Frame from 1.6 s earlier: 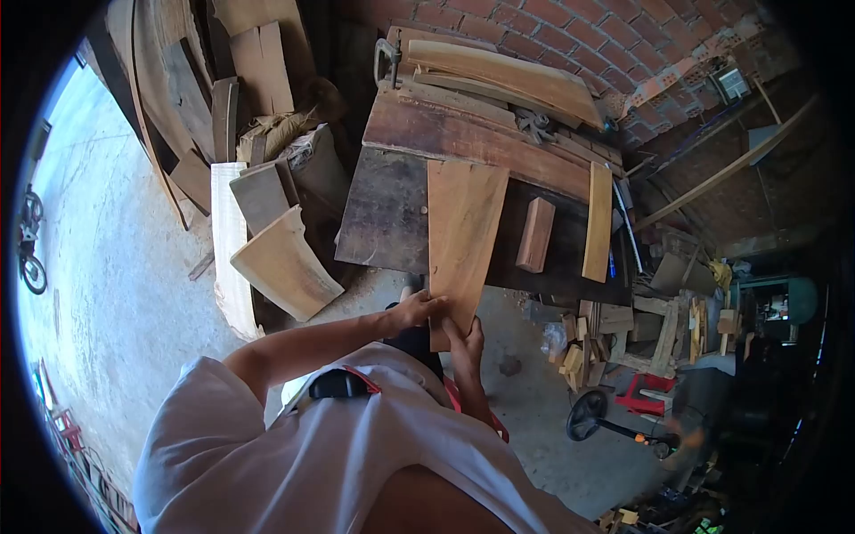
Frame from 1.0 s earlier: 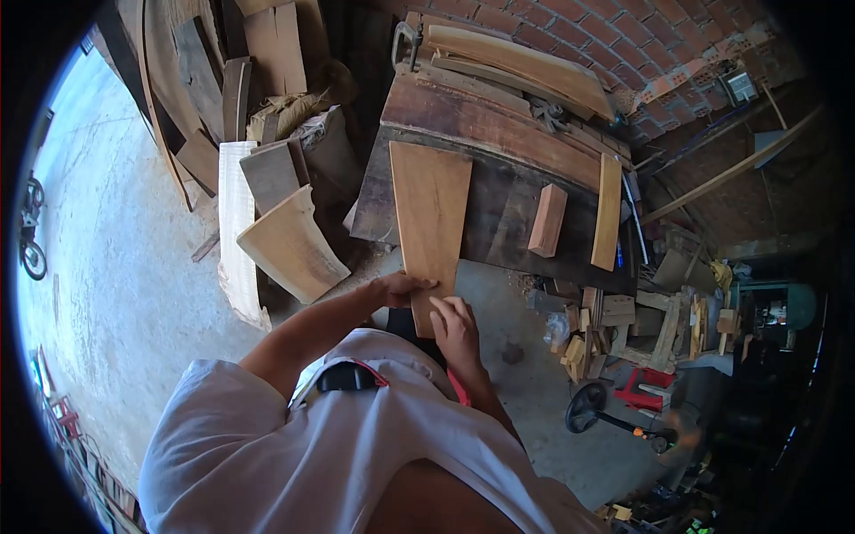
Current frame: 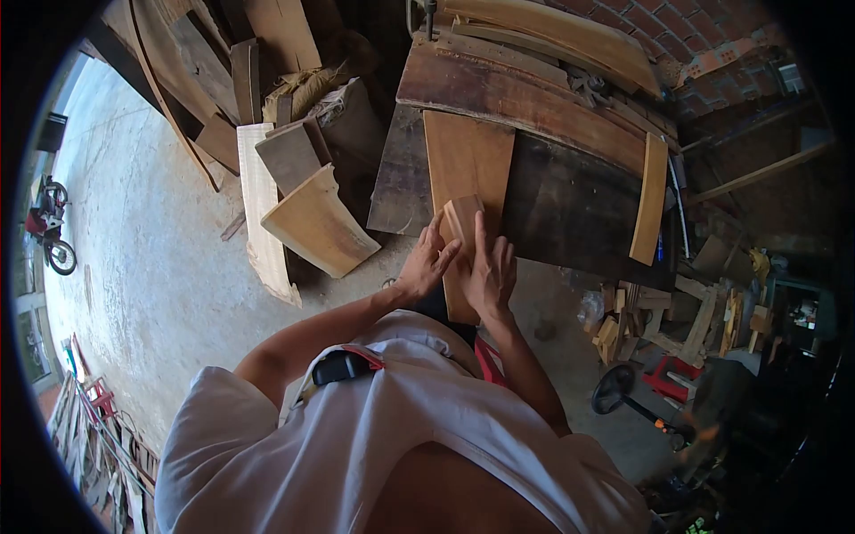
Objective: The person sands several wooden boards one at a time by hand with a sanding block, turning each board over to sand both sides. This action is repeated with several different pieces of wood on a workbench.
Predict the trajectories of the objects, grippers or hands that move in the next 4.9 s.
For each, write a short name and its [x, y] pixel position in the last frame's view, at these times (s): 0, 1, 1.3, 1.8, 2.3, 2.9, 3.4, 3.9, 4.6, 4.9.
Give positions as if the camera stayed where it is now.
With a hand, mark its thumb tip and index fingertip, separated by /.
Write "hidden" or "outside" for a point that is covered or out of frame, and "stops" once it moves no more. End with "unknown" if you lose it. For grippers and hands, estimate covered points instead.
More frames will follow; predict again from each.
wooden sanding block: [466, 227] [457, 213] [475, 189] [480, 204] [508, 150] [491, 205] [478, 217] [479, 140] [440, 136] [455, 171]
left hand: [456, 245]/[439, 216] [453, 234]/[426, 197] [469, 207]/[447, 169] [465, 227]/[455, 177] [507, 143]/[495, 106] [485, 214]/[467, 179] [467, 235]/[456, 194] [477, 134]/[456, 109] [433, 140]/[410, 118] [445, 177]/[421, 149]
right hand: [465, 254]/[485, 214] [449, 251]/[463, 206] [462, 225]/[480, 180] [464, 242]/[484, 194] [492, 154]/[516, 122] [479, 225]/[500, 185] [466, 243]/[484, 198] [469, 151]/[487, 110] [435, 154]/[438, 112] [445, 197]/[454, 149]

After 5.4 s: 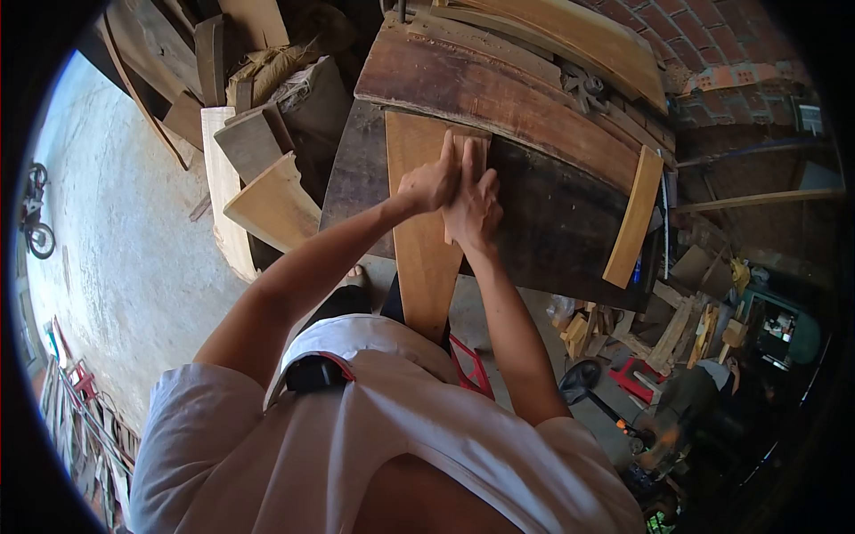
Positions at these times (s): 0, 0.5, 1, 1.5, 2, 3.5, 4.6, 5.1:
short brown wooden board: [427, 227] [427, 227] [416, 292] [430, 335] [659, 252] [636, 225] stops
wooden sanding block: [468, 167] [478, 252] [535, 244] [535, 244] [535, 244] [535, 244] [540, 232] [538, 239]
long wooden board with pale edge: [574, 33] [574, 33] [574, 33] [574, 33] [574, 33] [575, 30] [401, 210] [454, 192]
left hand: [461, 172]/[441, 131] [392, 299]/[387, 306] [418, 319]/[427, 313] [413, 357]/[423, 345] [457, 293]/[465, 293] [529, 10]/[533, 19] [367, 286]/[376, 275] [489, 261]/[509, 254]
right hand: [451, 185]/[474, 142] [464, 265]/[500, 225] [448, 302]/[482, 277] [433, 374]/[437, 336] [617, 317]/[647, 294] [566, 251]/[581, 231] [525, 251]/[568, 234] [527, 277]/[569, 252]

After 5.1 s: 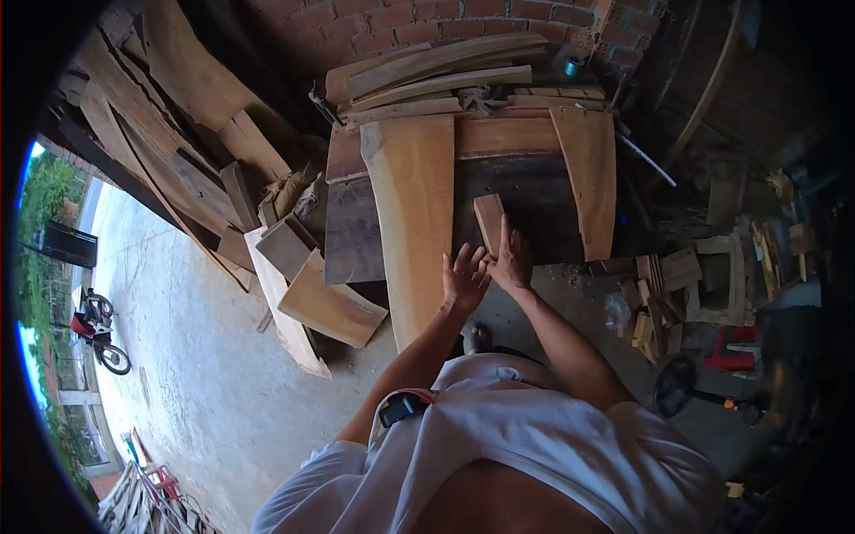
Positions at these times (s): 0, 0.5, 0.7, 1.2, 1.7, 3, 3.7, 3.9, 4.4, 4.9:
wooden sanding block: [492, 224] [492, 226] [492, 224] [431, 284] [417, 253] [384, 167] [437, 252] [425, 161] [437, 198] [447, 149]
long wooden board with pale edge: [414, 220] [416, 230] [424, 229] [422, 198] stops
left hand: [444, 252]/[468, 245] [401, 330]/[403, 331] [427, 324]/[430, 328] [401, 320]/[402, 309] [404, 247]/[387, 231] [378, 170]/[360, 160] [428, 267]/[408, 238] [419, 166]/[402, 150] [432, 208]/[416, 182] [443, 155]/[428, 132]
right hand: [491, 256]/[508, 215] [491, 252]/[510, 214] [491, 253]/[511, 215] [429, 320]/[438, 281] [410, 281]/[409, 239] [383, 183]/[376, 152] [427, 278]/[426, 234] [419, 177]/[418, 141] [428, 218]/[433, 181] [437, 160]/[444, 128]

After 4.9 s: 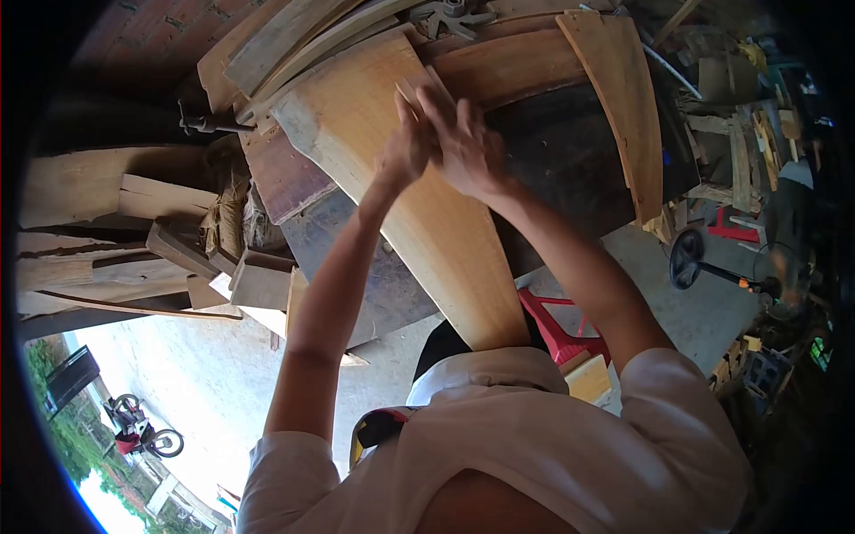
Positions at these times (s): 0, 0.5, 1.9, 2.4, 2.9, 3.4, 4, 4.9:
wooden sanding block: [427, 109] [459, 200] [421, 192] [388, 129] [404, 204] [387, 165] [359, 83] [559, 188]
long wooden board with pale edge: [421, 200] [421, 200] [421, 200] [421, 200] [421, 200] [421, 200] [421, 200] [438, 213]
left hand: [432, 127]/[390, 94] [462, 228]/[423, 187] [429, 226]/[380, 193] [388, 144]/[351, 121] [413, 236]/[365, 208] [388, 185]/[350, 164] [353, 92]/[331, 83] [456, 337]/[457, 312]
right hand: [430, 145]/[426, 93] [464, 246]/[466, 200] [433, 239]/[411, 195] [395, 170]/[381, 129] [418, 252]/[389, 210] [396, 208]/[376, 170] [362, 111]/[338, 73] [556, 222]/[576, 182]

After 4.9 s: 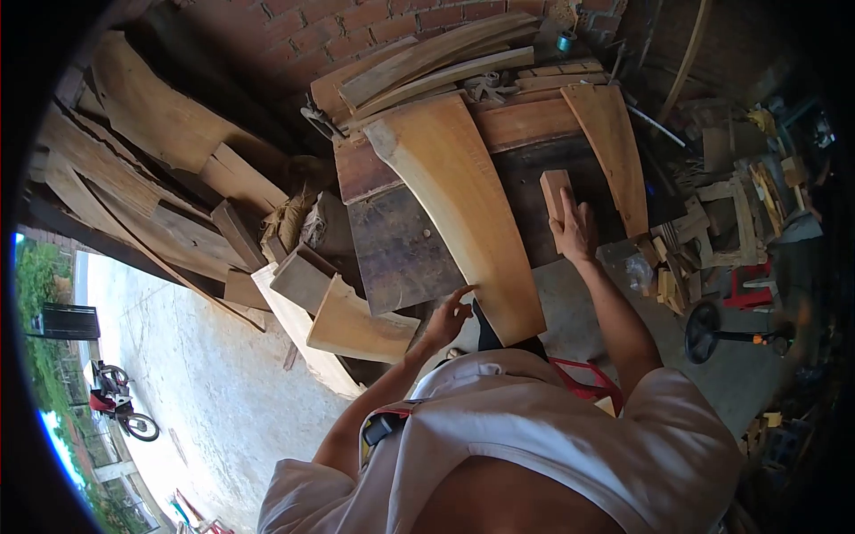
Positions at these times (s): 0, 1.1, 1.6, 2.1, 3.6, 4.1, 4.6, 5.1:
wooden sanding block: [557, 200] [559, 212] [559, 212] [559, 212] [401, 187] [395, 167] [422, 184] [439, 189]
long wooden board with pale edge: [468, 207] [434, 284] [449, 245] [446, 233] [440, 192] stops
left hand: [469, 308]/[473, 287] [428, 336]/[472, 330] [456, 307]/[466, 309] [457, 303]/[466, 311] [396, 190]/[374, 186] [394, 164]/[367, 162] [423, 190]/[394, 180] [443, 195]/[411, 182]
right hand: [555, 223]/[565, 187] [510, 371]/[504, 317] [501, 328]/[504, 319] [499, 315]/[505, 305] [399, 208]/[395, 175] [398, 185]/[393, 155] [431, 209]/[422, 172] [447, 217]/[445, 178]

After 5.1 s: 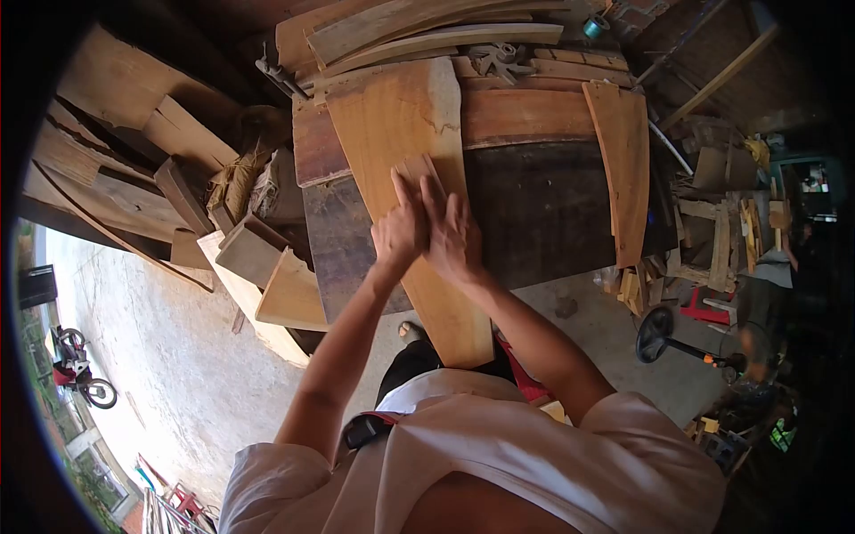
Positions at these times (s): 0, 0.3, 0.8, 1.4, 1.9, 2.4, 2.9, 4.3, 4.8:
wooden sanding block: [419, 187] [450, 253] [420, 71] [455, 195] [447, 84] [451, 276] [427, 75] [430, 182] [531, 208]
left hand: [424, 198]/[385, 174] [451, 268]/[413, 236] [425, 67]/[394, 59] [456, 213]/[424, 179] [446, 80]/[426, 70] [452, 296]/[418, 262] [416, 65]/[398, 59] [435, 196]/[398, 172] [432, 349]/[429, 336]
right hand: [426, 226]/[431, 180] [451, 292]/[457, 247] [422, 97]/[429, 63] [455, 236]/[466, 188] [447, 106]/[458, 70] [453, 317]/[459, 272] [416, 80]/[424, 55] [437, 217]/[436, 174] [523, 244]/[545, 213]

